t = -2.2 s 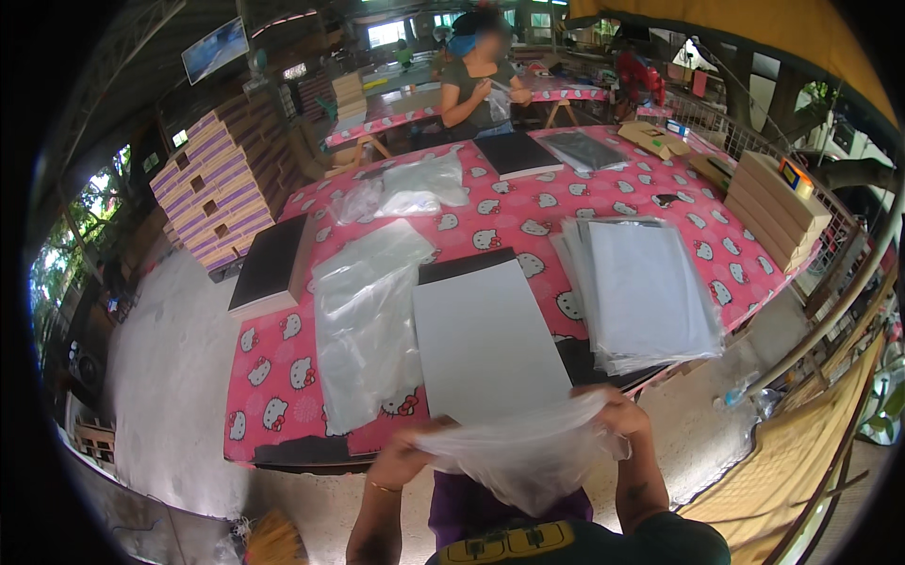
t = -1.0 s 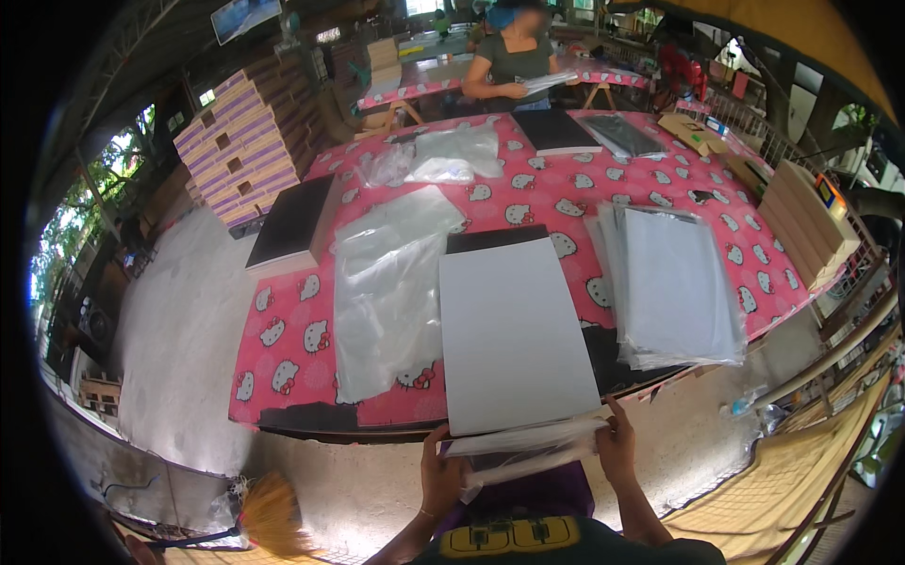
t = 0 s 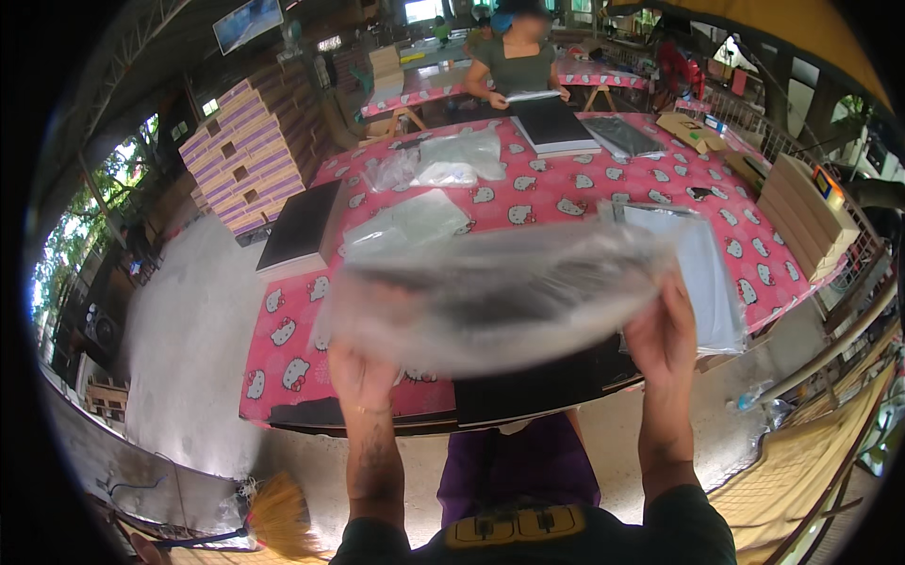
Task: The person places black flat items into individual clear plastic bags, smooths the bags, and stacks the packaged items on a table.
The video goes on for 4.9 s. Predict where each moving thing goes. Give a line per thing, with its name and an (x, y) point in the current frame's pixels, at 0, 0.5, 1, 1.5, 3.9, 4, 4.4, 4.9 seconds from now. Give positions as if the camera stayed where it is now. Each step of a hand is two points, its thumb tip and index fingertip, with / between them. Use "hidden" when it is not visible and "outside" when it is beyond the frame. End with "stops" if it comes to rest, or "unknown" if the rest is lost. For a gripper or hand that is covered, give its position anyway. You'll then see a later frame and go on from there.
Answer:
black and white board: (509, 294) (491, 219) (507, 180) (565, 187) (669, 273) stops
clear plastic bag: (506, 297) (491, 219) (505, 185) (565, 194) (669, 276) stops
clear plastic bag: hidden hidden hidden hidden (398, 287) (399, 290) (432, 326) (495, 343)
left hand: (349, 315)/(359, 290) (427, 319)/(436, 315) (432, 310)/(428, 306) (535, 312)/(540, 317) (381, 317)/(381, 335) (389, 317)/(396, 331) (496, 367)/(493, 354) (303, 360)/(304, 348)
right hand: (672, 280)/(654, 239) (584, 300)/(576, 292) (589, 293)/(581, 295) (643, 279)/(642, 270) (574, 364)/(558, 320) (540, 374)/(516, 344) (517, 365)/(506, 367) (708, 337)/(688, 327)

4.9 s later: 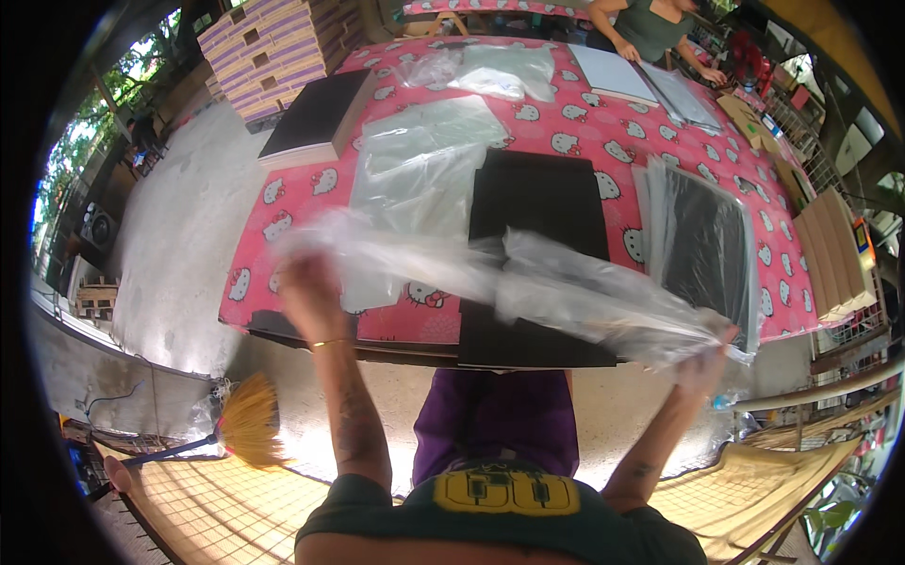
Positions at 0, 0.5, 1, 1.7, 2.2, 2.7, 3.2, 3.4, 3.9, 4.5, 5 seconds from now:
black and white board: (537, 247) (537, 247) (537, 247) (537, 247) (537, 247) (537, 247) (537, 247) (537, 247) (537, 247) (603, 333) (534, 134)
clear plastic bag: (523, 282) (601, 312) (573, 334) (576, 325) (527, 348) (540, 342) (569, 395) (519, 402) (527, 379) (586, 329) (530, 134)
left hand: (293, 265)/(297, 251) (527, 298)/(527, 277) (513, 334)/(523, 335) (524, 351)/(546, 342) (430, 327)/(443, 321) (472, 339)/(488, 339) (463, 408)/(469, 406) (433, 395)/(446, 381) (444, 384)/(443, 347) (317, 304)/(329, 250) (424, 233)/(433, 223)
right hand: (728, 338)/(714, 321) (575, 327)/(571, 316) (574, 361)/(572, 312) (624, 313)/(622, 290) (645, 352)/(628, 338) (628, 367)/(616, 354) (681, 357)/(650, 343) (602, 423)/(597, 408) (602, 390)/(615, 351) (747, 354)/(739, 292) (626, 254)/(619, 242)

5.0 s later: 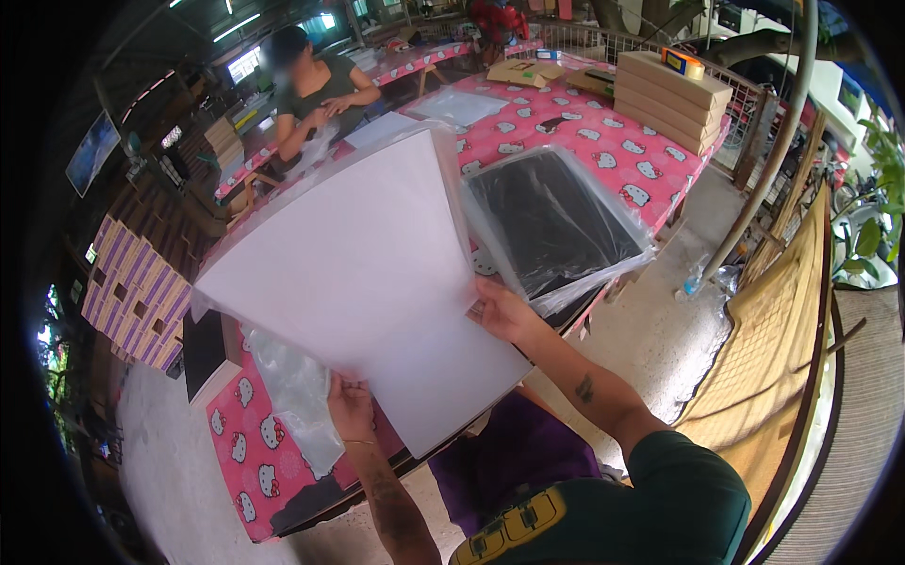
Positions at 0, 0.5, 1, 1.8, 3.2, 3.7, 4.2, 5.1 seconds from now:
black and white board: (346, 254) (335, 253) (398, 218) (554, 217) stops
clear plastic bag: (346, 254) (335, 252) (403, 221) (556, 220) stops
clear plastic bag: hidden hidden hidden (302, 342) (383, 366) (392, 373) (421, 386) (436, 381)
left hand: (334, 379)/(336, 367) (339, 370)/(331, 366) (405, 336)/(415, 336) (324, 405)/(307, 393) (393, 372)/(390, 373) (342, 381)/(343, 382) (348, 405)/(332, 394) (390, 424)/(378, 413)
right hand: (478, 280)/(468, 275) (485, 289)/(482, 288) (520, 244)/(510, 236) (660, 229)/(662, 222) (422, 367)/(425, 362) (459, 347)/(462, 334) (498, 345)/(488, 336) (520, 349)/(527, 333)

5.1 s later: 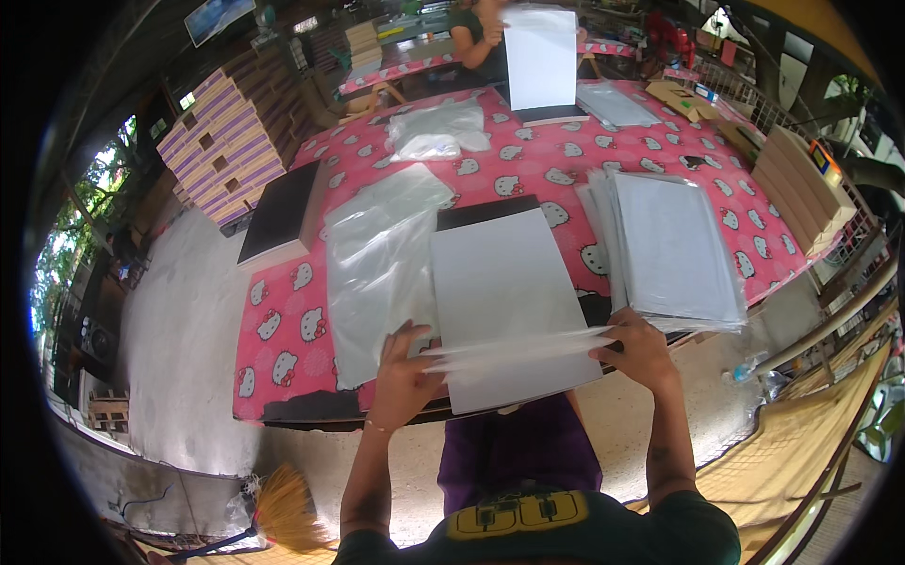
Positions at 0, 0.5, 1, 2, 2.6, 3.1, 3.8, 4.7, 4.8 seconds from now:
black and white board: (509, 304) (509, 304) (509, 304) (509, 304) (509, 304) (509, 304) (511, 327) (503, 197) (501, 204)
clear plastic bag: (512, 350) (528, 370) (527, 378) (523, 386) (518, 395) (534, 413) (530, 415) (502, 208) (499, 209)
left hand: (445, 373)/(438, 357) (430, 372)/(441, 357) (441, 365)/(458, 356) (441, 376)/(458, 366) (456, 394)/(467, 396) (460, 419)/(463, 408) (449, 423)/(447, 403) (406, 287)/(411, 279) (418, 302)/(423, 296)
right hand: (596, 354)/(607, 343) (641, 349)/(617, 344) (630, 411)/(584, 377) (646, 409)/(612, 387) (615, 405)/(602, 395) (618, 391)/(610, 364) (617, 385)/(616, 372) (598, 260)/(586, 250) (589, 279)/(579, 270)

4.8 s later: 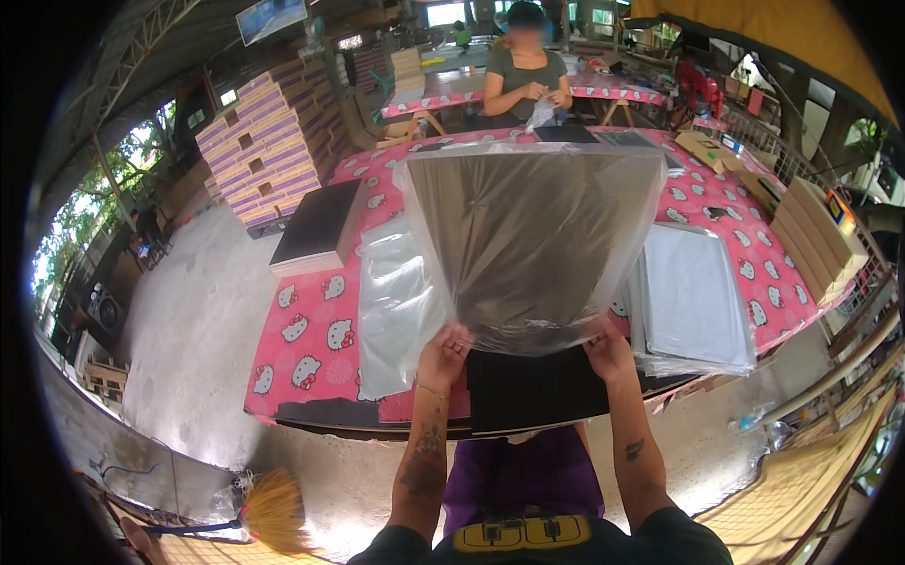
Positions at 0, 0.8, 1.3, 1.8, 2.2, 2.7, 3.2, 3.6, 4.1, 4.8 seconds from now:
black and white board: (533, 243) (503, 209) (595, 219) (687, 291) (696, 290) stops
clear plastic bag: (533, 247) (500, 209) (599, 219) (690, 285) stops
clear plastic bag: hidden hidden hidden (416, 291) (418, 294) (470, 338) (523, 370) (538, 384) (525, 388) (532, 391)
left hand: (445, 327)/(450, 322) (459, 308)/(462, 308) (542, 351)/(550, 356) (415, 351)/(410, 347) (413, 344)/(407, 345) (510, 379)/(513, 363) (503, 374)/(498, 375) (492, 389)/(502, 390) (519, 416)/(542, 378) (461, 415)/(457, 400)
right hand: (608, 319)/(599, 311) (630, 325)/(618, 320) (660, 316)/(646, 299) (723, 348)/(716, 333) (735, 358)/(750, 373) (512, 401)/(503, 390) (570, 379)/(561, 375) (596, 377)/(578, 358) (546, 443)/(541, 434) (610, 394)/(616, 387)

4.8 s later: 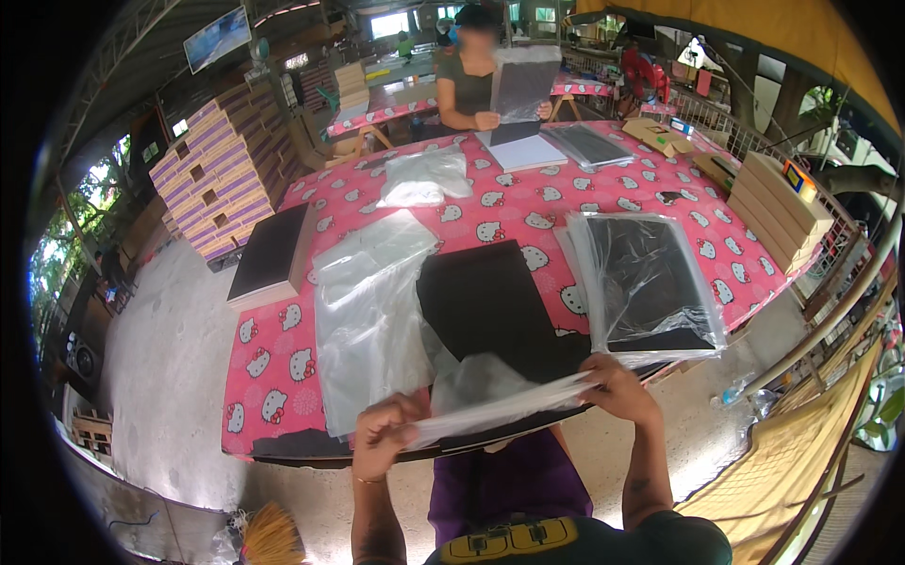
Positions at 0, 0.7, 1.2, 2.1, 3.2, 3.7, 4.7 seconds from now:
black and white board: (491, 318) (491, 318) (491, 318) (491, 318) (484, 361) (470, 339) (461, 237)
clear plastic bag: (495, 403) (549, 426) (520, 419) (519, 427) (519, 441) (483, 323) (471, 232)
left hand: (424, 436)/(419, 420) (469, 458)/(480, 444) (450, 439)/(462, 432) (437, 438)/(448, 438) (443, 458)/(441, 443) (334, 347)/(337, 304) (425, 323)/(419, 317)
right hand: (576, 396)/(583, 387) (606, 376)/(586, 372) (594, 398)/(576, 395) (591, 422)/(573, 408) (596, 417)/(595, 404) (653, 297)/(631, 264) (539, 305)/(542, 299)

